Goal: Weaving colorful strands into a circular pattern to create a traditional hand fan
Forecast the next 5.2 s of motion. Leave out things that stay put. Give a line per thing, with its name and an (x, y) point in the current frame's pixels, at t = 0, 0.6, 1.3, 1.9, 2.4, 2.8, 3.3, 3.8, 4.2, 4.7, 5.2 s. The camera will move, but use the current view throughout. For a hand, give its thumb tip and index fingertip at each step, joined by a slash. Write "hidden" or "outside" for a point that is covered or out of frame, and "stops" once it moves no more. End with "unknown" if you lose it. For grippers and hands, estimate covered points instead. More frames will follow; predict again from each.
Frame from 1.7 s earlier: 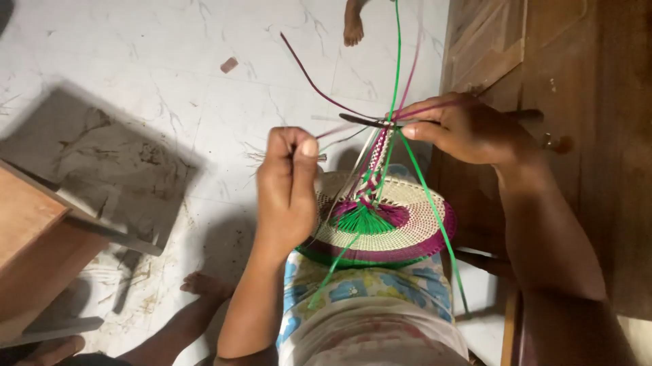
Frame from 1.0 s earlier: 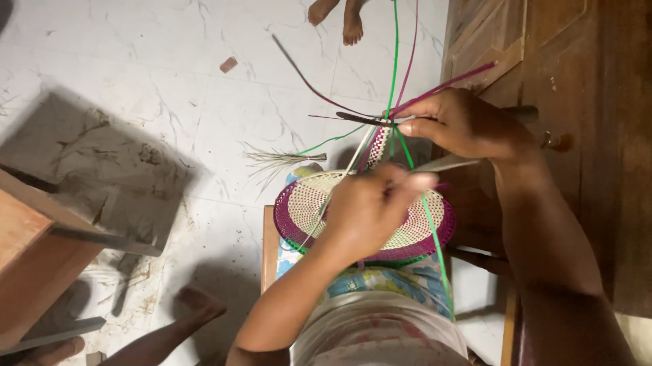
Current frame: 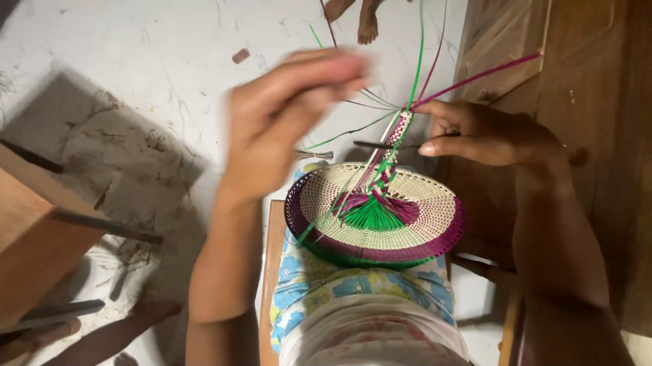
woven round hand fan: (375, 205) (381, 204) (358, 200) (359, 204) (360, 205) (359, 206) (360, 207) (362, 206) (355, 203) (344, 203) (348, 205)
curved knife with wooden handle: (438, 148) (447, 166) (497, 132) (374, 88) (369, 87) (372, 62) (387, 30) (403, 26) (389, 60) (422, 86) (369, 65)
left hand: (325, 93)/(352, 71) (399, 119)/(413, 91) (358, 100)/(359, 100) (367, 100)/(363, 102) (368, 100)/(366, 101) (370, 102)/(369, 102) (371, 102)/(368, 104) (373, 102)/(369, 103) (360, 101)/(358, 101) (333, 103)/(331, 105) (345, 105)/(345, 106)
right hand: (425, 150)/(412, 115) (428, 167)/(419, 102) (504, 112)/(500, 113) (366, 97)/(364, 75) (358, 89)/(357, 86) (364, 61)/(361, 60) (382, 23)/(378, 21) outside (384, 32)/(403, 2) (427, 65)/(417, 65) (358, 53)/(347, 49)

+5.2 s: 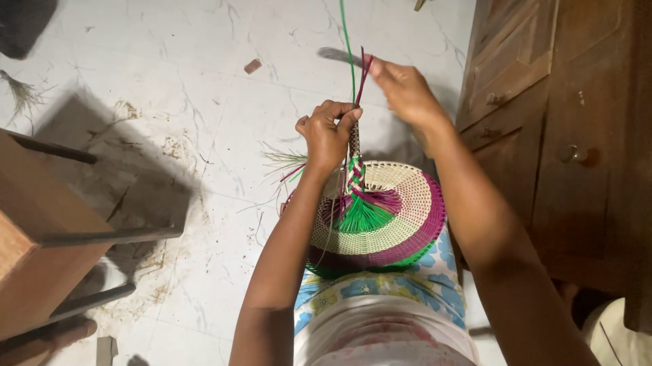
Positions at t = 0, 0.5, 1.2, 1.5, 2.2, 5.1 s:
woven round hand fan: (362, 208) (364, 209) (364, 209) (364, 208) (360, 209) (387, 213)
curved knife with wooden handle: (382, 73) (361, 67) (365, 73) (369, 50) (377, 142) outside
left hand: (358, 111)/(358, 113) (364, 113)/(362, 115) (366, 111)/(366, 113) (368, 111)/(365, 117) (355, 111)/(355, 111) (371, 118)/(367, 120)
right hand: (371, 62)/(361, 58) (354, 72)/(348, 50) (356, 77)/(352, 59) (356, 39)/(353, 27) (370, 116)/(366, 97) unknown

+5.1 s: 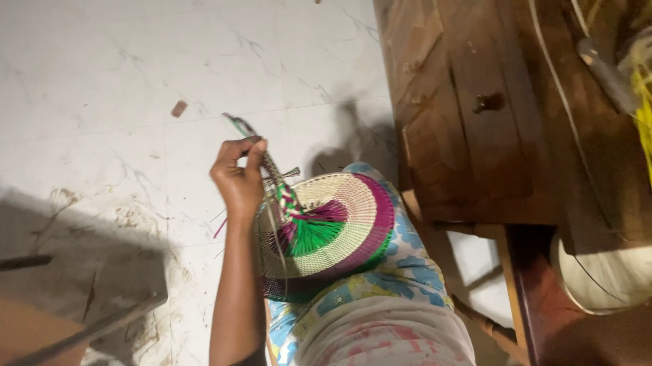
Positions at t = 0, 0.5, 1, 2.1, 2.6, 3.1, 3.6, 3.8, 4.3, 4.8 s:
woven round hand fan: (314, 226) (303, 230) (295, 250) (297, 239) (296, 242) (296, 238) (302, 238) (304, 240) (297, 240) (319, 221)
thin wooden stick: hidden (352, 219) (327, 184) (298, 153) (294, 150) (283, 161) (296, 163) (304, 163) (292, 161) (291, 175)
left hand: (263, 140)/(260, 144) (261, 144)/(258, 146) (271, 173)/(268, 176) (256, 150)/(256, 157) (255, 151)/(252, 159) (249, 155)/(245, 162) (263, 155)/(261, 159) (274, 156)/(269, 157) (265, 163)/(250, 143) (241, 168)/(226, 166)

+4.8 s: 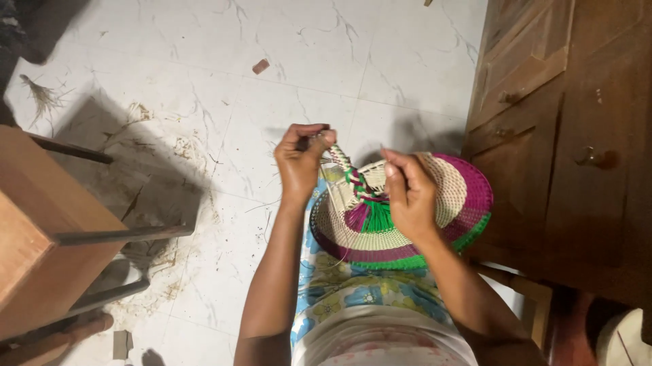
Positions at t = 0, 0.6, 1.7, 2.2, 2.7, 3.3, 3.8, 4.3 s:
woven round hand fan: (393, 208) (370, 222) (365, 232) (408, 239) (412, 242) (415, 238) stops
thin wooden stick: (387, 155) (340, 170) hidden hidden hidden hidden hidden hidden
left hand: (340, 133)/(327, 126) (330, 160)/(316, 139) (302, 174)/(294, 167) (317, 176)/(315, 168) (323, 188)/(319, 180) (328, 181)/(327, 171) (330, 174)/(328, 165) (332, 175)/(330, 166)
right hand: (392, 165)/(386, 152) (351, 179)/(344, 170) (319, 202)/(326, 199) (338, 199)/(340, 196) (341, 208)/(345, 205) (351, 200)/(351, 197) (357, 195)/(352, 196) (359, 194)/(352, 196)

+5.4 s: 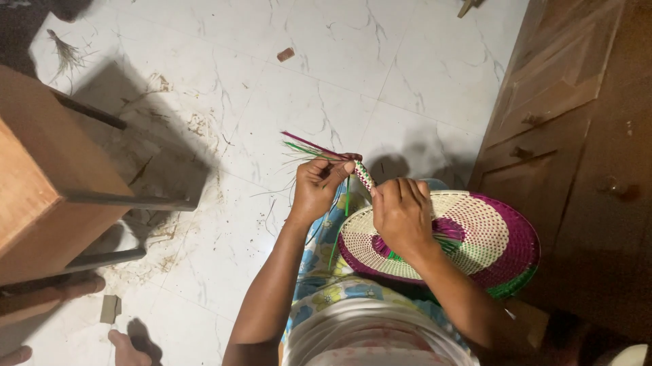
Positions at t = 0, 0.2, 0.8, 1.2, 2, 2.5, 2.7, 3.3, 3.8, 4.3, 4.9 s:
left hand: (359, 165)/(355, 163) (356, 164)/(354, 159) (359, 165)/(359, 157) (360, 166)/(360, 157) (363, 170)/(363, 158) (368, 164)/(367, 156) (368, 165)/(366, 164) (369, 167)/(367, 162) (368, 169)/(367, 161) (370, 171)/(369, 158) (367, 164)/(366, 152)
right hand: (370, 189)/(382, 196) (371, 189)/(381, 194) (376, 186)/(377, 191) (377, 188)/(378, 193) (385, 186)/(382, 190) (380, 198)/(380, 194) (383, 196)/(383, 191) (383, 191)/(384, 190) (383, 186)/(384, 189) (382, 179)/(388, 183) (380, 185)/(379, 186)

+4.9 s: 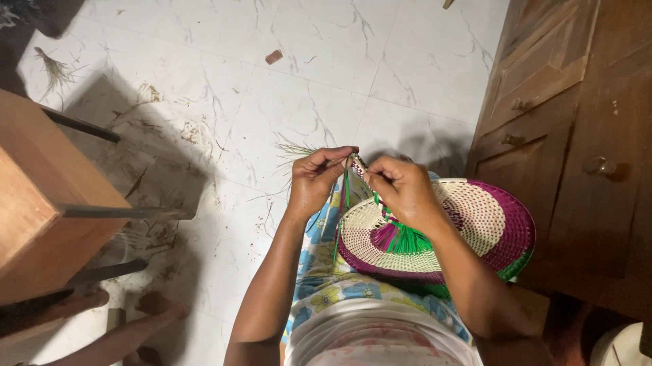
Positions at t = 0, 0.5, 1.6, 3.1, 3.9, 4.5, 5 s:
left hand: (355, 161)/(354, 149) (354, 165)/(350, 151) (352, 152)/(353, 155) (342, 171)/(348, 162) (337, 162)/(340, 159) (340, 161)/(342, 158) (343, 162)/(343, 159)
right hand: (369, 181)/(368, 183) (370, 176)/(367, 175) (369, 173)/(371, 173) (364, 192)/(365, 188) (363, 195)/(363, 191) stops

